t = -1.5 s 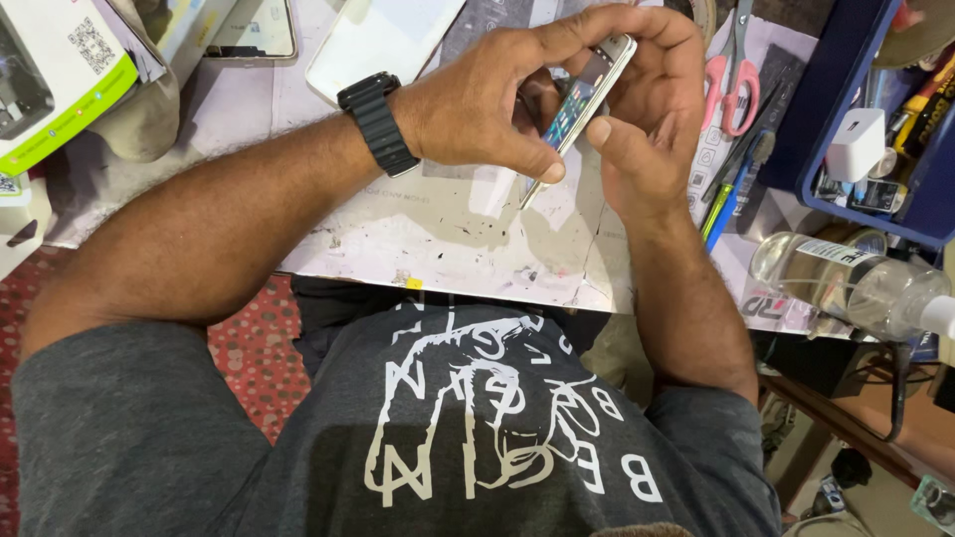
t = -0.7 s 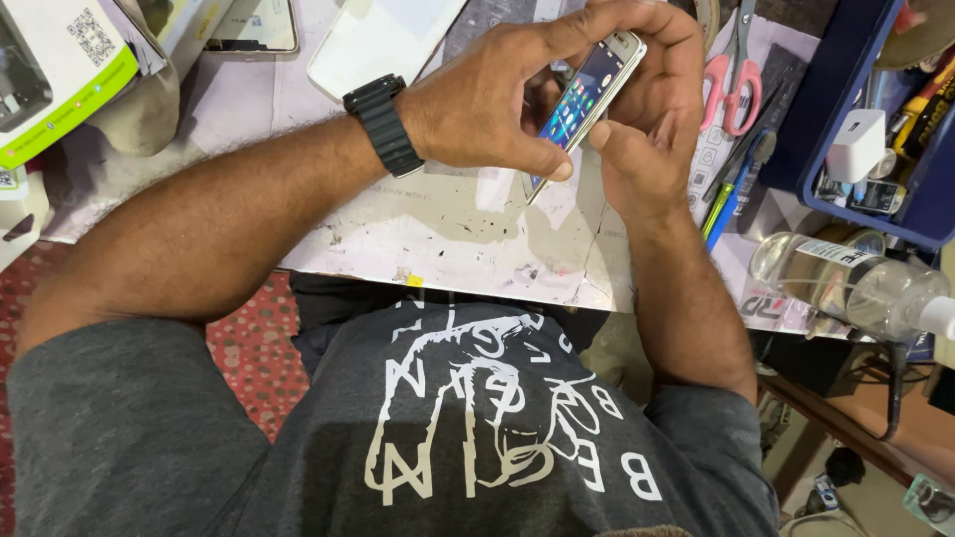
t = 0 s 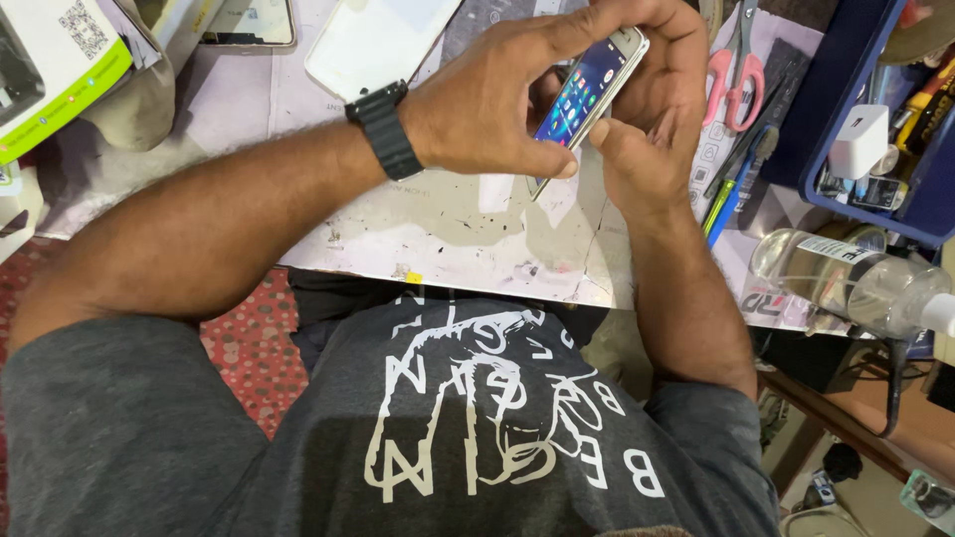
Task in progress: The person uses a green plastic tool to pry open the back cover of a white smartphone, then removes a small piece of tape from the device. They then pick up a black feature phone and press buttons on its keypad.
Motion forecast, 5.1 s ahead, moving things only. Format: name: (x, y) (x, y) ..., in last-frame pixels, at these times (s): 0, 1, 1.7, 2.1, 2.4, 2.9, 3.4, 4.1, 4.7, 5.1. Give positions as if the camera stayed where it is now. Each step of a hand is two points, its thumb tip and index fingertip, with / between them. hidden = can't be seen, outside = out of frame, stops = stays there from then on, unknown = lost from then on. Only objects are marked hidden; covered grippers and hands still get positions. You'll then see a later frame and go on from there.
white smartphone: (588, 104) (574, 97) (575, 96) (573, 95) (573, 94) (575, 100) (572, 97) (577, 112) (574, 135) (575, 136)
left hand: (569, 157)/outside (571, 144)/outside (570, 148)/outside (572, 147)/outside (573, 152)/outside (570, 141)/(628, 0) (567, 152)/outside (560, 162)/(612, 2) (550, 186)/(628, 33) (552, 183)/(627, 32)
right hand: (592, 122)/(635, 9) (584, 127)/(624, 5) (585, 129)/(624, 9) (581, 129)/(622, 3) (580, 127)/(621, 8) (575, 133)/(622, 12) (588, 137)/(618, 7) (599, 130)/(619, 7) (597, 145)/(631, 10) (592, 145)/(630, 8)

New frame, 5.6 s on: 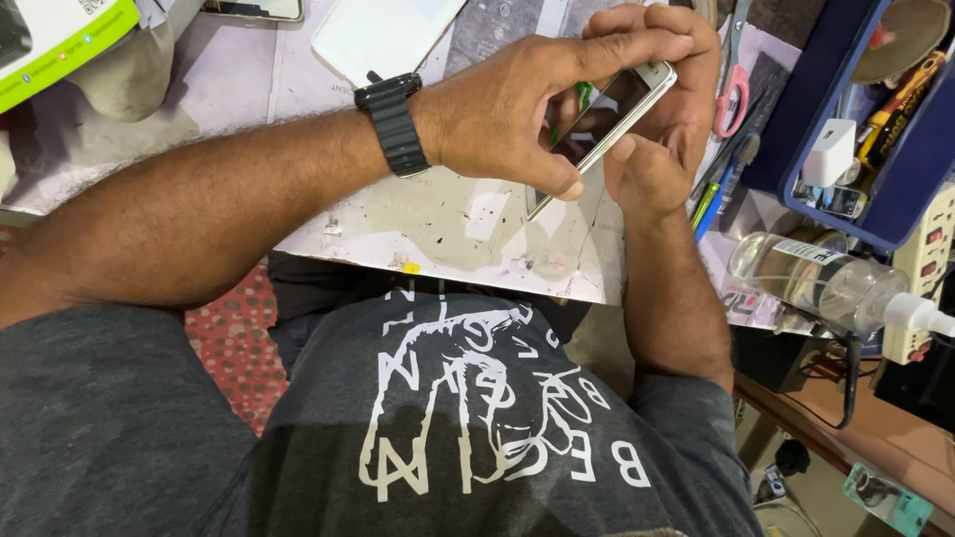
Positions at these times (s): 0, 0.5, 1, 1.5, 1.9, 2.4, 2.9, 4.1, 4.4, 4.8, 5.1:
right hand: (618, 142)/(664, 12) (638, 136)/(658, 13) (634, 140)/(652, 18) (652, 125)/(659, 12) (666, 117)/(655, 22) (669, 117)/(658, 22) (665, 119)/(658, 22) (665, 126)/(653, 20) stops

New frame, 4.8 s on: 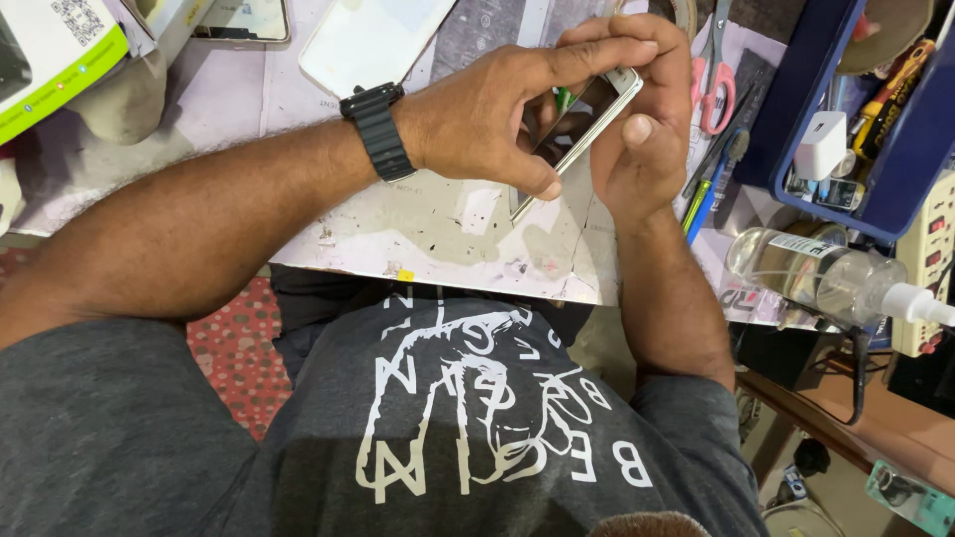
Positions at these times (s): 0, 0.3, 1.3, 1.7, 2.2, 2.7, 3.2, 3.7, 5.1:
white smartphone: (575, 137) (571, 139) (574, 124) (571, 120) (568, 120) (569, 118) (568, 118) (558, 104) (538, 107)
left hand: (548, 190)/(636, 47) (543, 182)/(635, 45) (539, 155)/(654, 35) (525, 139)/(647, 40) (520, 139)/(636, 46) (524, 137)/(639, 38) (518, 140)/(645, 39) (532, 96)/(631, 59) (551, 48)/(554, 90)
right hand: (636, 128)/(624, 22) (634, 128)/(621, 22) (680, 107)/(636, 21) (673, 107)/(635, 20) (667, 112)/(634, 17) stops

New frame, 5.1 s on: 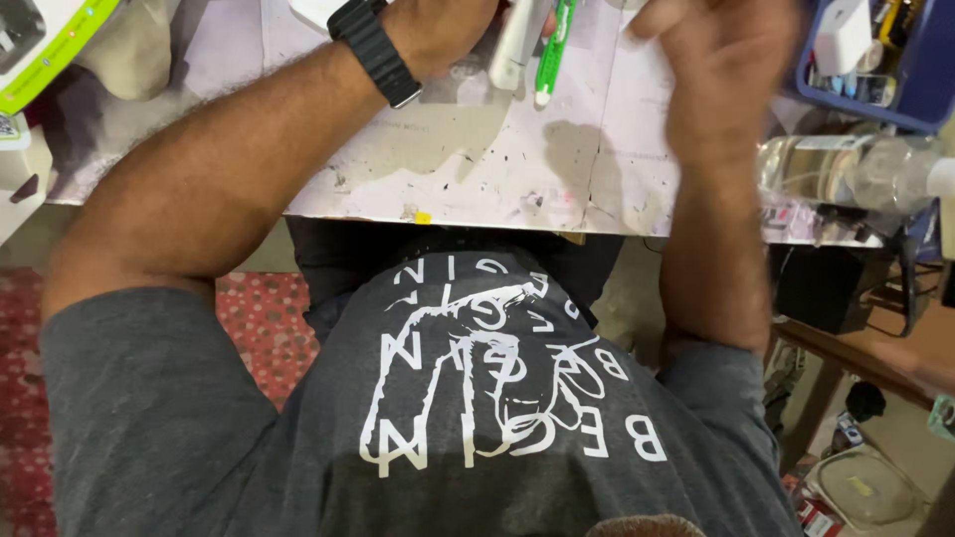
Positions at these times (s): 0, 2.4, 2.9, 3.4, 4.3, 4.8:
white smartphone: (516, 37) (625, 125) (609, 114) (548, 104) stops
white phone back cover: (310, 10) (310, 10) (310, 10) outside outside outside

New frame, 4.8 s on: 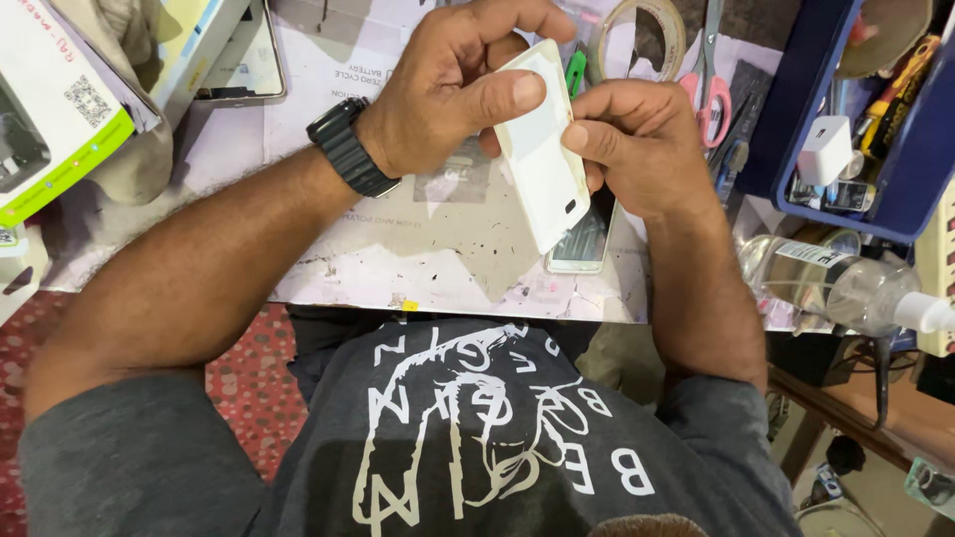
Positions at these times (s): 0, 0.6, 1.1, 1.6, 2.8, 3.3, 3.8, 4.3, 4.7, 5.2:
white phone back cover: (540, 146) (542, 169) (537, 177) (531, 180) (519, 186) (523, 182) (524, 184) (519, 178) (520, 175) (513, 170)
left hand: (535, 86)/(562, 39) (497, 121)/(535, 76) (484, 138)/(521, 86) (480, 132)/(520, 84) (477, 150)/(509, 101) (474, 134)/(507, 101) (479, 132)/(510, 101) (490, 134)/(508, 94) (497, 133)/(513, 89) (483, 115)/(532, 75)
right hand: (576, 130)/(565, 127) (573, 147)/(558, 147) (562, 160)/(552, 155) (561, 166)/(548, 163) (550, 171)/(538, 168) (549, 170)/(539, 167) (548, 172)/(541, 167) (544, 168)/(544, 135) (547, 163)/(545, 133) (552, 155)/(557, 128)

